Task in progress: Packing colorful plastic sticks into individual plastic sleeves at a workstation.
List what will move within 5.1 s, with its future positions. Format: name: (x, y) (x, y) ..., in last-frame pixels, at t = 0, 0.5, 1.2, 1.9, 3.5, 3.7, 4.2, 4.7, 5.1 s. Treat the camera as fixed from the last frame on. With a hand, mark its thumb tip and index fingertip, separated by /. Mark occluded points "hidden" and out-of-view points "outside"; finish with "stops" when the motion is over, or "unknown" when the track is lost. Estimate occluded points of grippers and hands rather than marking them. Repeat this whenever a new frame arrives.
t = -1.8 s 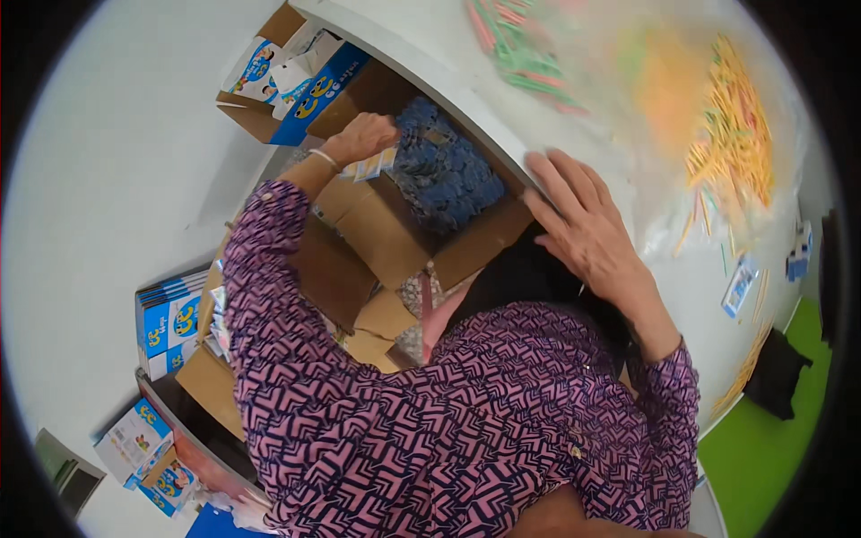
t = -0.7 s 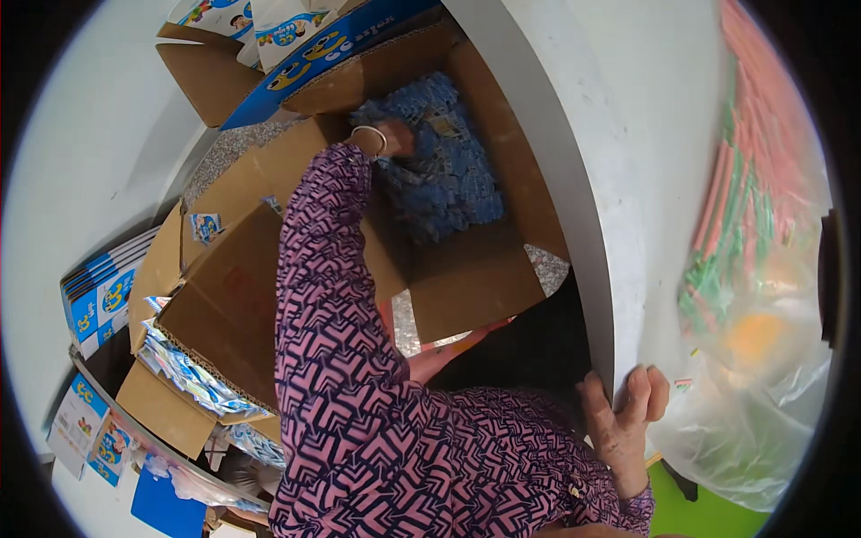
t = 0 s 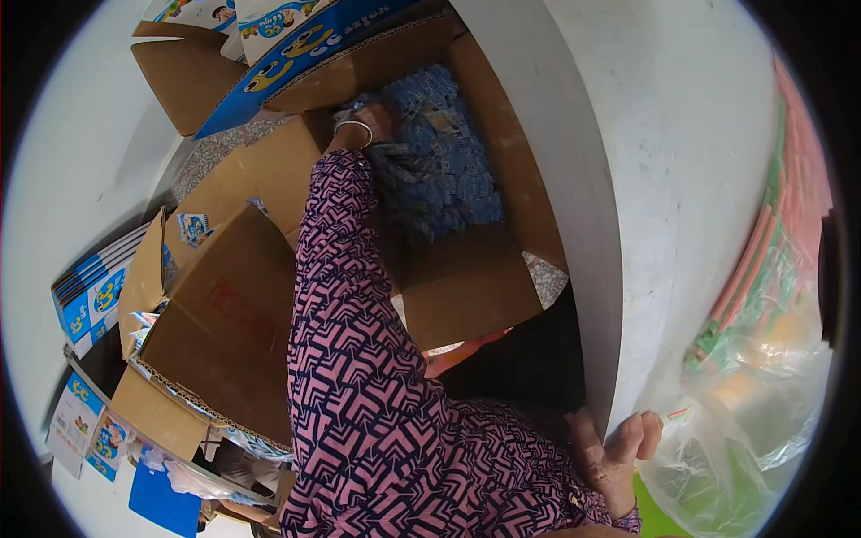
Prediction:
blue-and-white plastic sleeve: (690, 436) (690, 436) (690, 436) (690, 436) (690, 436) (690, 436) (690, 436) (690, 436) (687, 377)
left hand: (356, 98)/(352, 91) (372, 128)/(385, 122) (384, 133)/(397, 119) (384, 110)/(343, 107) (409, 134)/(360, 121) (423, 150)/(388, 126) (373, 125)/(351, 119) (689, 472)/(708, 482) (670, 447)/(683, 450)
right hand: (586, 429)/(579, 425) (588, 429)/(586, 423) (580, 423)/(583, 424) (583, 422)/(587, 421) (586, 427)/(585, 421) (580, 416)/(581, 407) (570, 414)/(594, 411) (699, 448)/(708, 453) (688, 389)/(688, 392)

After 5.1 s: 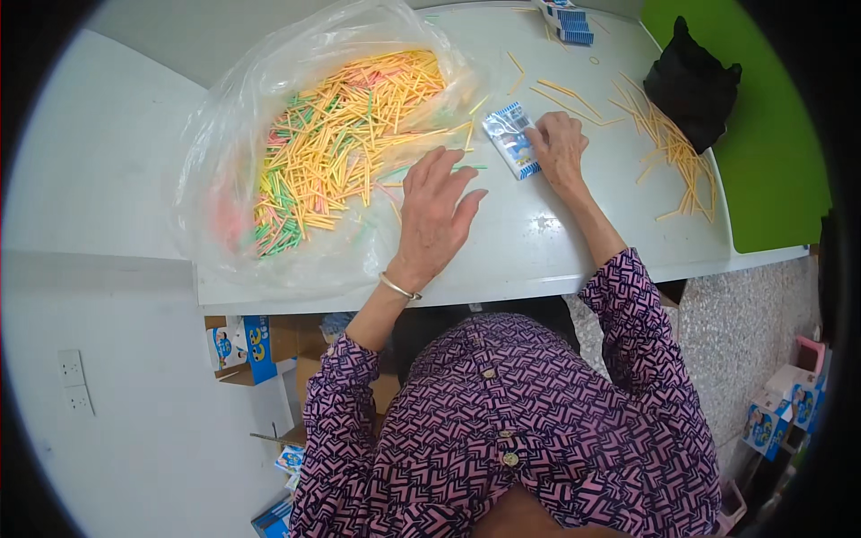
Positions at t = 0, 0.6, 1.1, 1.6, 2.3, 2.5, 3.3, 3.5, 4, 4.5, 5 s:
blue-and-white plastic sleeve: (513, 140) (526, 144) (542, 152) (506, 193) (437, 224) (436, 224) (431, 219) (434, 198) (381, 142) (382, 131) (379, 144)
bunch of yellow plastic sticks: hidden hidden hidden hidden hidden hidden hidden hidden (306, 148) (345, 153) (303, 152)
left hand: (475, 194)/(472, 172) (505, 140)/(493, 119) (532, 149)/(512, 135) (490, 177)/(489, 172) (340, 169)/(328, 162) (333, 181)/(305, 178) (322, 187)/(314, 180) (315, 183)/(309, 178) (309, 138)/(325, 137) (330, 139)/(346, 136) (293, 136)/(308, 133)
right hand: (525, 135)/(539, 130) (557, 132)/(556, 126) (557, 138)/(557, 139) (510, 173)/(505, 172) (443, 212)/(462, 224) (438, 212)/(459, 226) (436, 207)/(464, 218) (440, 186)/(456, 205) (379, 140)/(369, 142) (382, 130)/(366, 127) (385, 134)/(384, 137)

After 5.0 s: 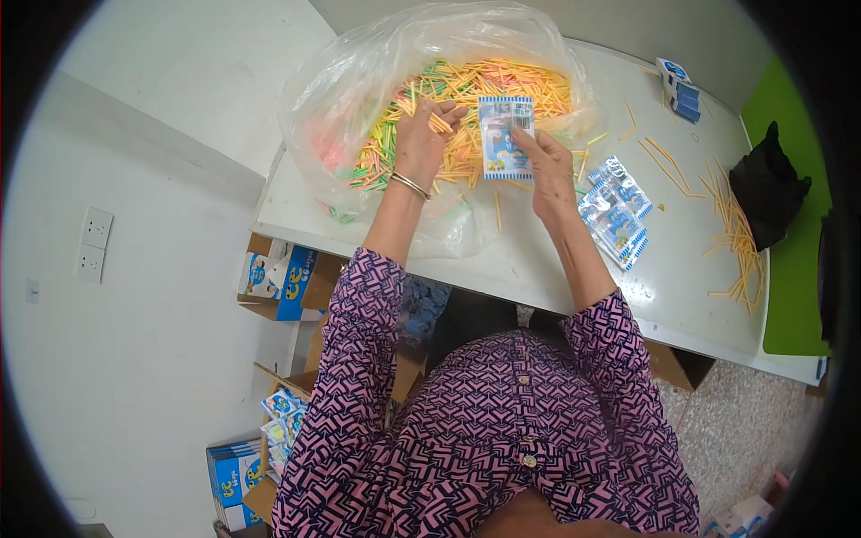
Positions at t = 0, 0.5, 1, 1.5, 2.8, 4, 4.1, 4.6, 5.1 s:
blue-and-white plastic sleeve: (506, 137) (518, 182) (527, 199) (526, 207) (521, 205) (514, 197) (515, 197) (520, 193) (522, 188)
bunch of yellow plastic sticks: (429, 117) (466, 115) (484, 137) (485, 152) (485, 160) (482, 145) (485, 145) (494, 152) (489, 142)
left hand: (427, 99)/(440, 102) (455, 89)/(478, 102) (479, 108)/(504, 124) (483, 118)/(514, 142) (483, 128)/(510, 144) (486, 117)/(519, 143) (496, 122)/(523, 145) (492, 115)/(517, 137) (503, 128)/(529, 146)
right hand: (516, 130)/(512, 132) (523, 175)/(519, 186) (533, 187)/(526, 198) (534, 195)/(529, 207) stops

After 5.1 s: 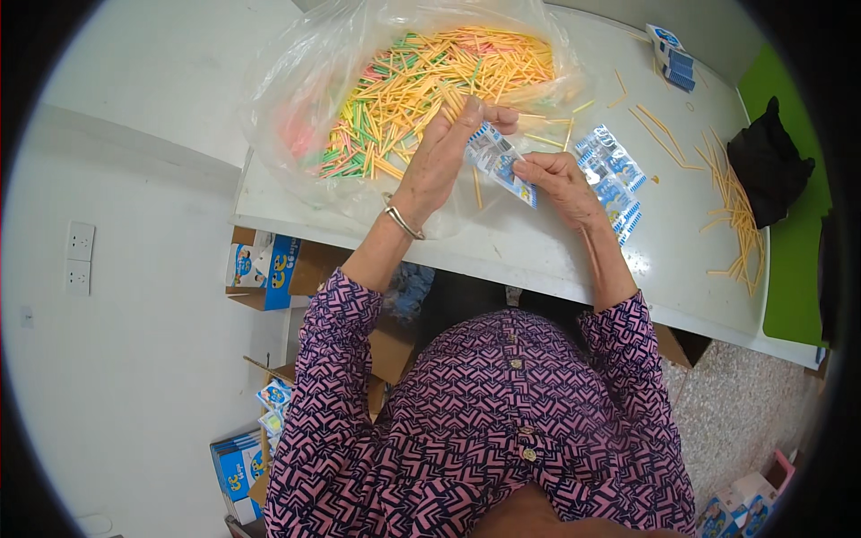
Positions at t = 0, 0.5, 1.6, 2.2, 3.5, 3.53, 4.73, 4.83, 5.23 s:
blue-and-white plastic sleeve: (502, 163) (493, 150) (572, 142) (542, 156) (529, 173) (530, 173) (524, 205) stops
blue-and-white plastic sleeve: (609, 192) (609, 192) (609, 192) (609, 192) (609, 192) (609, 192) (586, 155) (575, 150) (534, 175)
bunch of yellow plastic sticks: (461, 114) (496, 159) (570, 149) (538, 162) (524, 180) (524, 180) (519, 200) stops
left hand: (475, 99)/(507, 116) (497, 151)/(481, 112) (474, 198)/(482, 190) (486, 155)/(496, 147) (527, 156)/(530, 144) (529, 159)/(531, 146) (580, 152)/(579, 145) (568, 146)/(571, 143) (521, 156)/(523, 147)
right hand: (516, 168)/(504, 170) (513, 156)/(502, 152) (578, 150)/(562, 141) (553, 157)/(538, 164) (537, 174)/(520, 179) (539, 175)/(525, 178) (596, 166)/(596, 150) (588, 165)/(587, 160) (550, 174)/(553, 183)

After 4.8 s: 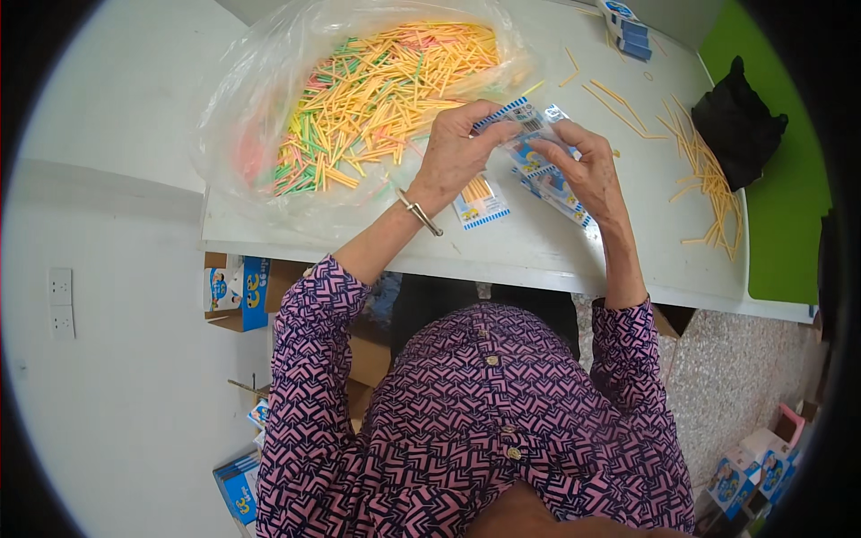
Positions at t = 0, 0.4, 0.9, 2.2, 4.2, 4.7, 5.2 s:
blue-and-white plastic sleeve: (521, 134) (483, 166) (485, 160) (480, 153) (475, 147) (473, 150) (475, 158)
bunch of yellow and pink plastic sticks: hidden hidden hidden (370, 96) (476, 149) (473, 160) (472, 170)
left hand: (515, 132)/(519, 128) (468, 148)/(470, 138) (395, 133)/(373, 115) (374, 77)/(385, 87) (458, 121)/(453, 107) (466, 90)/(468, 88) (479, 140)/(473, 118)
right hand: (539, 149)/(538, 143) (500, 162)/(505, 171) (500, 158)/(500, 165) (494, 156)/(499, 173) (493, 149)/(479, 153) (491, 154)/(476, 153) (485, 157)/(470, 154)

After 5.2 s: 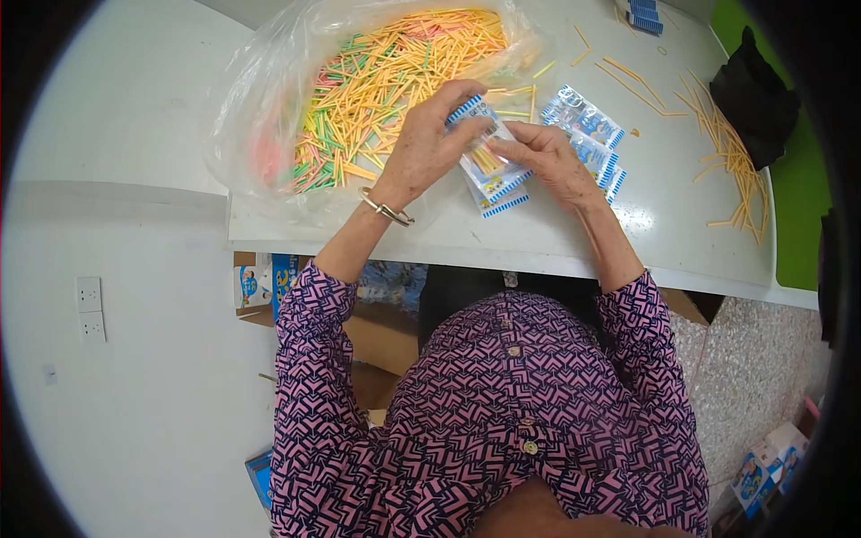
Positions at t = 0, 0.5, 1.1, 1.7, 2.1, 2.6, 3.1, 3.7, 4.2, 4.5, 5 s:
blue-and-white plastic sleeve: (486, 145) (489, 167) (493, 182) (489, 196) stops
blue-and-white plastic sleeve: (593, 157) (593, 157) (569, 155) (557, 132) (541, 146) (557, 131) (509, 174) (477, 192) stops
bunch of yellow and pink plastic sticks: (484, 157) (488, 174) (491, 186) (489, 189) (489, 189) (489, 189) hidden hidden hidden hidden hidden
left hand: (489, 126)/(482, 104) (492, 147)/(482, 112) (510, 157)/(504, 122) (544, 116)/(537, 108) (522, 125)/(510, 136) (539, 112)/(526, 97) (497, 156)/(492, 144) (418, 125)/(411, 94) (407, 133)/(413, 103) (423, 110)/(421, 97) (413, 101)/(415, 96)
right hand: (497, 143)/(483, 141) (511, 157)/(514, 147) (587, 134)/(590, 134) (585, 124)/(584, 119) (559, 134)/(563, 143) (580, 126)/(574, 126) (516, 159)/(526, 170) (494, 180)/(506, 177) stops

